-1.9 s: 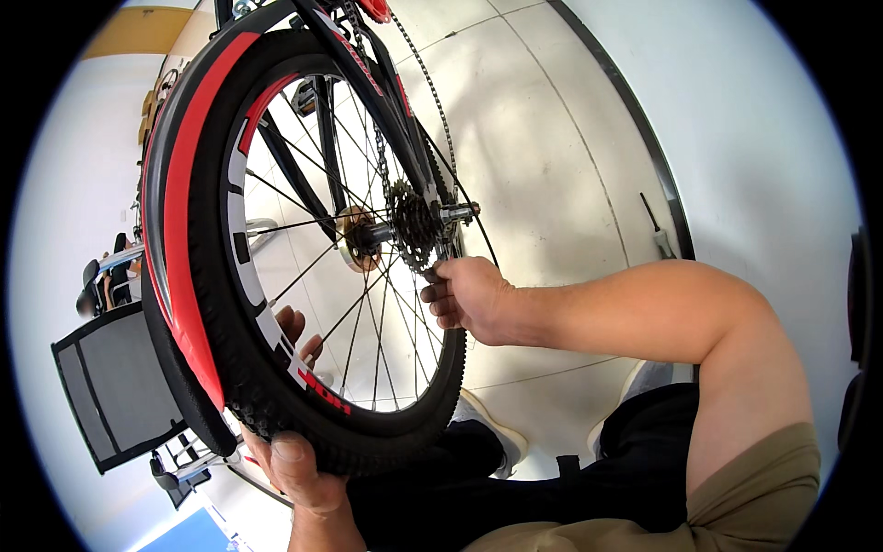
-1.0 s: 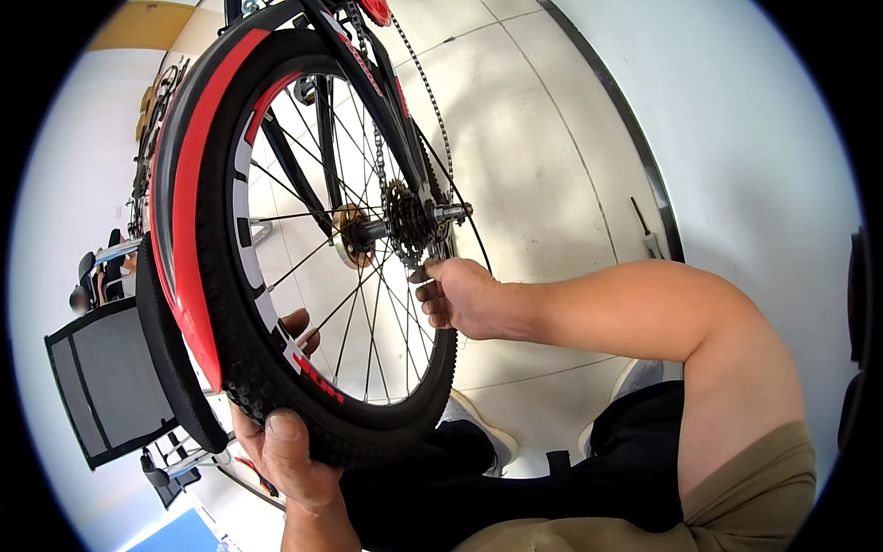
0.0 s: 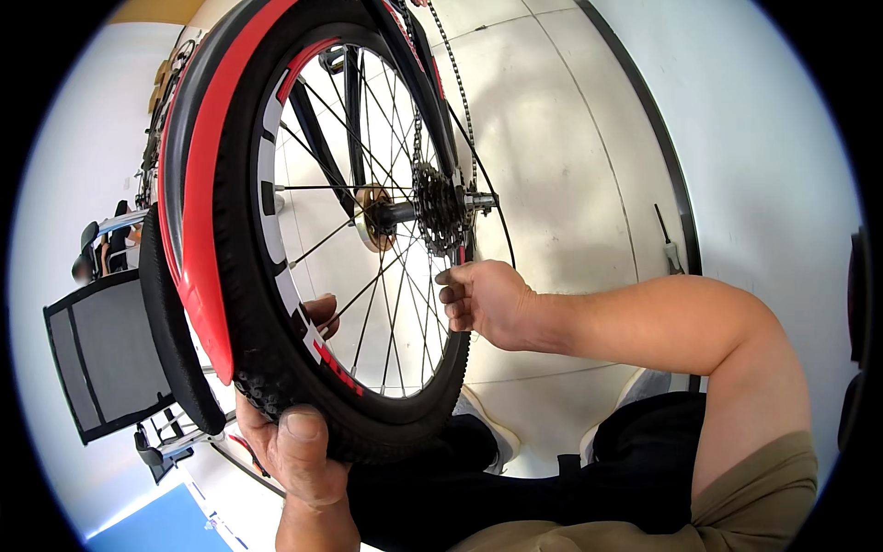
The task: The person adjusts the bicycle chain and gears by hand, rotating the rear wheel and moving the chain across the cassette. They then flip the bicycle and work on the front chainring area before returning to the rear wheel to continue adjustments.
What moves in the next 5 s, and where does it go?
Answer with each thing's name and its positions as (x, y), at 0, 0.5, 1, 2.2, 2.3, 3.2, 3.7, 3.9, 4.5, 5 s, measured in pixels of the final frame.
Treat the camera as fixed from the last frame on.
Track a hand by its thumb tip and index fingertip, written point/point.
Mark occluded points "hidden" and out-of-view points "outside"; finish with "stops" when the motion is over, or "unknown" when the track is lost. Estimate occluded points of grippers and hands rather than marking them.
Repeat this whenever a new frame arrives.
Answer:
black and red bicycle: (342, 186) (337, 195) (359, 171) (369, 168) (368, 169) (351, 159) (338, 172) (336, 177) (349, 185) (356, 177)
bicycle chain: (470, 149) (471, 149) (476, 149) (481, 151) (480, 151) (473, 135) (469, 129) (468, 129) (472, 145) (471, 147)
left hand: (297, 416)/(272, 294) (299, 414)/(271, 296) (288, 412)/(267, 299) (295, 413)/(261, 310) (295, 413)/(261, 310) (293, 399)/(267, 307) (308, 403)/(274, 306) (302, 397)/(272, 305) (284, 400)/(261, 307) (269, 389)/(257, 305)
right hand: (450, 274)/(441, 283) (457, 268)/(464, 260) (463, 290)/(449, 264) (447, 274)/(454, 259) (444, 260)/(452, 256) (459, 253)/(471, 255) (458, 258)/(473, 255) (459, 252)/(474, 252) (464, 294)/(474, 292) (474, 292)/(478, 292)

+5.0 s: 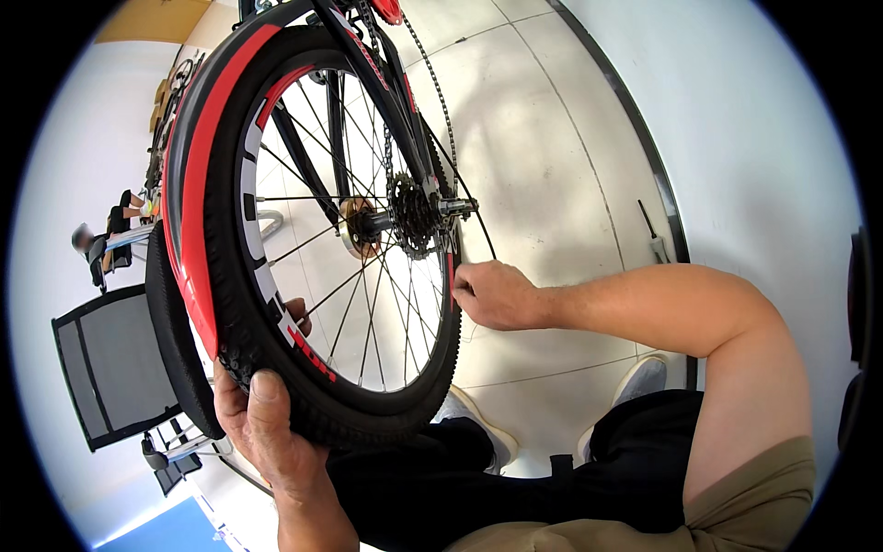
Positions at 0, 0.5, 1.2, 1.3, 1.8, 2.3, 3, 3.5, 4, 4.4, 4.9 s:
black and red bicycle: (328, 186) (333, 178) (335, 164) (334, 164) (335, 161) (335, 164) (336, 96) (331, 121) (335, 133) (332, 109) (341, 87)
bicycle chain: (451, 155) (441, 139) (435, 127) (432, 125) (433, 124) (433, 128) (441, 111) (445, 110) (436, 109) (446, 116) (451, 130)
left hand: (251, 370)/(246, 302) (301, 376)/(271, 301) (307, 371)/(278, 307) (309, 368)/(280, 305) (312, 366)/(284, 304) (311, 363)/(280, 304) (294, 371)/(271, 306) (297, 364)/(280, 301) (303, 369)/(283, 303) (293, 374)/(264, 303) (292, 365)/(265, 303)
right hand: (460, 293)/(465, 294) (427, 305)/(433, 298) (429, 264)/(442, 252) (428, 264)/(433, 244) (444, 262)/(402, 223) (465, 290)/(419, 271) (450, 258)/(400, 214) (454, 258)/(405, 213) (451, 255)/(403, 221) (460, 166)/(459, 158) (485, 180)/(484, 188)

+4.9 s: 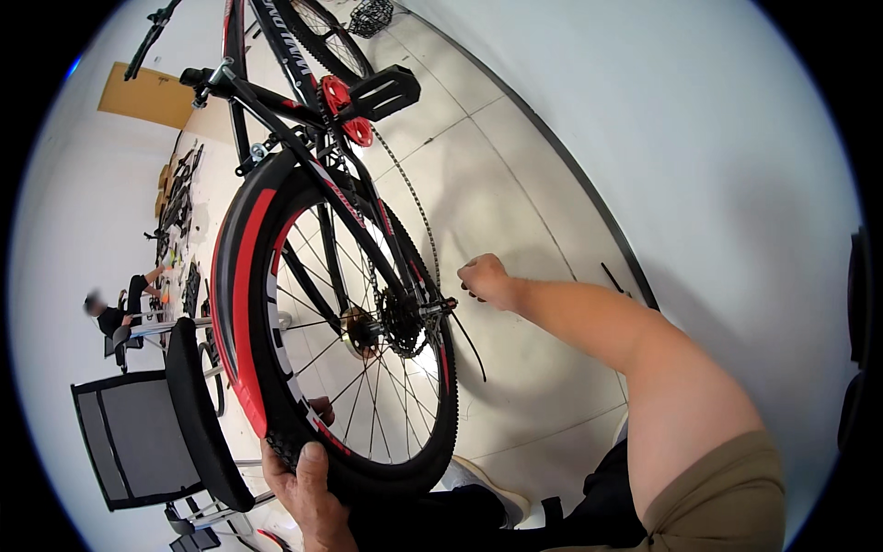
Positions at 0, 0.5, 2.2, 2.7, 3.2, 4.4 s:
black and red bicycle: (328, 221) (316, 219) (310, 237) (284, 191) (246, 109) (276, 91)
bicycle chain: (428, 235) (421, 218) (374, 232) (374, 232) hidden (381, 161)
left hand: (316, 440)/(291, 399) (318, 444)/(294, 399) (331, 446)/(290, 398) (374, 450)/(304, 396) (268, 519)/(253, 464) (308, 235)/(292, 254)
right hand: (463, 275)/(463, 283) (432, 267)/(436, 272) (462, 260)/(460, 258) (594, 330)/(589, 320) (679, 542)/(686, 501) (337, 138)/(359, 140)

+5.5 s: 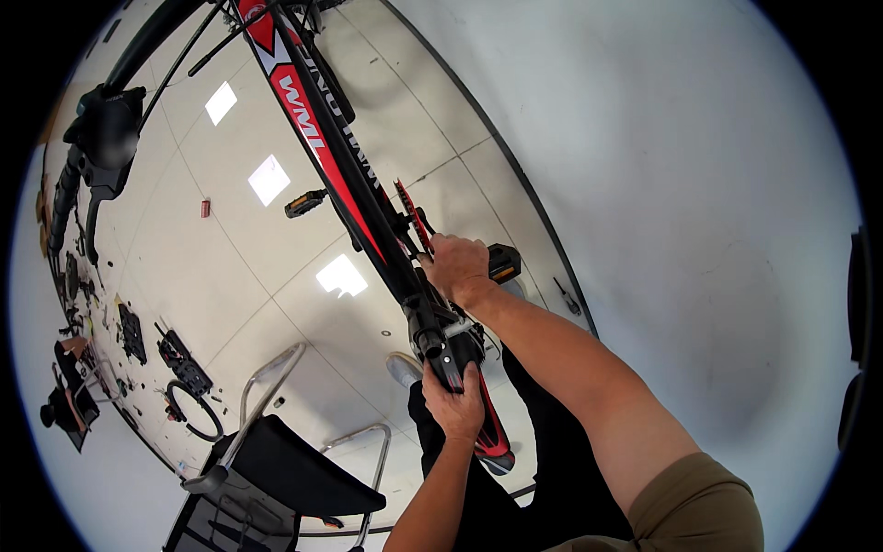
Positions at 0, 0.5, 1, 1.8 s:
black and red bicycle: (384, 241) (384, 233) (396, 173) (396, 173)
left hand: (471, 367)/(427, 360) (475, 363)/(429, 357) (432, 416)/(407, 403) (361, 474)/(351, 461)
right hand: (424, 257)/(437, 254) (429, 250)/(445, 248) (600, 351)/(604, 350) (634, 439)/(635, 444)

